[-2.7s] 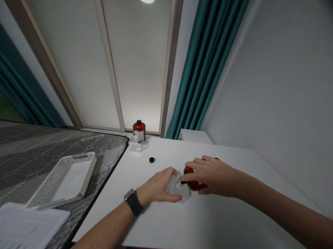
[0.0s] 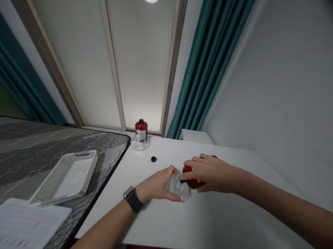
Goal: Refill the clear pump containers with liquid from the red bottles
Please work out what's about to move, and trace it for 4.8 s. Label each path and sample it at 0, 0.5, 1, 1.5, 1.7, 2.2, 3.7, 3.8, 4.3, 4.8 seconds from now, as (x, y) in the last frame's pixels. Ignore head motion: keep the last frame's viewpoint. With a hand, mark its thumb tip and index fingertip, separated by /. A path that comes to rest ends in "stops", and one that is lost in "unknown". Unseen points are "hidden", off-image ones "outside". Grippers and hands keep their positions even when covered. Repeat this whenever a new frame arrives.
red refill bottle: (196, 175) (196, 175) (197, 178) (196, 177) (198, 180) (197, 180) (183, 150) stops
clear square container: (178, 186) (178, 186) (179, 186) (178, 186) (178, 184) (176, 181) (177, 179) (176, 179) (176, 177) (177, 175)
left hand: (180, 204)/(177, 178) (181, 203)/(177, 178) (181, 202)/(177, 177) (179, 199)/(176, 177) (178, 197)/(175, 176) (175, 192)/(173, 172) (173, 185)/(174, 168) (172, 186)/(174, 170) (173, 185)/(173, 168) (173, 180)/(173, 165)
right hand: (196, 187)/(183, 180) (197, 189)/(182, 181) (198, 194)/(183, 177) (194, 189)/(192, 162) (195, 185)/(196, 162) (197, 178)/(200, 160) (196, 162)/(193, 159) (193, 164)/(187, 164) (186, 165)/(180, 159) (177, 188)/(175, 163)

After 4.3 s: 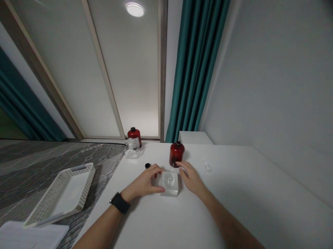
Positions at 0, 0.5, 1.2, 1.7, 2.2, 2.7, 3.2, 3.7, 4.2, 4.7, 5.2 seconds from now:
white pump head with tube: (207, 166) (207, 166) (207, 166) (207, 166) (207, 166) (207, 166) (207, 166) (210, 168) (207, 167) (204, 170) (197, 172)
right hand: (180, 169)/(174, 163) (171, 195)/(168, 168) (175, 189)/(171, 165) (175, 189)/(172, 166) (174, 191)/(172, 170) (176, 189)/(173, 167) (207, 170)/(202, 166) (209, 173)/(204, 163) (204, 173)/(201, 167) (208, 165)/(200, 169) (201, 169)/(198, 170)

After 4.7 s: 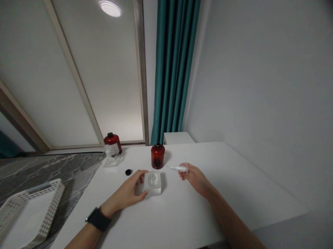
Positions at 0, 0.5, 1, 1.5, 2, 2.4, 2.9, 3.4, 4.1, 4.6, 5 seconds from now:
white pump head with tube: (181, 169) (175, 172) (170, 175) (168, 176) (167, 175) (163, 169) (155, 168) (149, 172) (151, 172) (150, 176) (149, 176)
right hand: (186, 163)/(180, 168) (181, 168)/(178, 169) (176, 170)/(175, 173) (176, 171)/(173, 174) (173, 173)/(173, 172) (171, 166)/(167, 163) (165, 165)/(155, 160) (156, 170)/(147, 166) (156, 176)/(153, 166) (155, 181)/(151, 172) (156, 182)/(153, 168)

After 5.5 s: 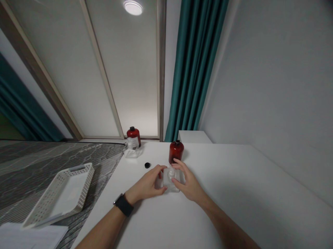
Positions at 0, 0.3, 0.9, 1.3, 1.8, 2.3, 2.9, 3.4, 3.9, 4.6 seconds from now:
right hand: (174, 179)/(173, 160) (174, 179)/(175, 159) (175, 180)/(173, 162) (174, 180)/(174, 160) (175, 180)/(173, 161) (173, 177)/(171, 163) (173, 176)/(171, 163) (173, 177)/(169, 167) stops

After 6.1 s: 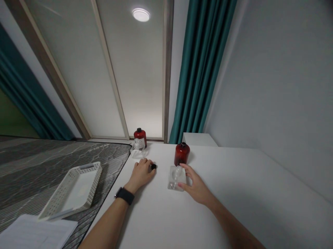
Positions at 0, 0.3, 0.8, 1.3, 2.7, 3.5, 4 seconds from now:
red refill bottle: (182, 155) (182, 155) (182, 155) (182, 155) (182, 155) (181, 161) (186, 172)
clear square container: (177, 178) (177, 179) (167, 171) (158, 161) stops
white pump head with tube: (178, 171) (177, 171) (167, 163) (158, 154) stops
black bottle cap: (153, 166) (155, 166) (146, 162) (143, 165) (167, 172) (167, 172) (173, 176)
left hand: (153, 169)/(153, 166) (156, 168)/(154, 167) (146, 165)/(146, 163) (143, 166)/(141, 164) (167, 174)/(165, 173) (168, 175)/(167, 173) (174, 181)/(172, 177)
right hand: (179, 184)/(179, 165) (179, 184)/(178, 166) (168, 174)/(168, 160) (158, 164)/(160, 151) (187, 159)/(187, 156) (182, 161)/(187, 144) (188, 173)/(193, 152)

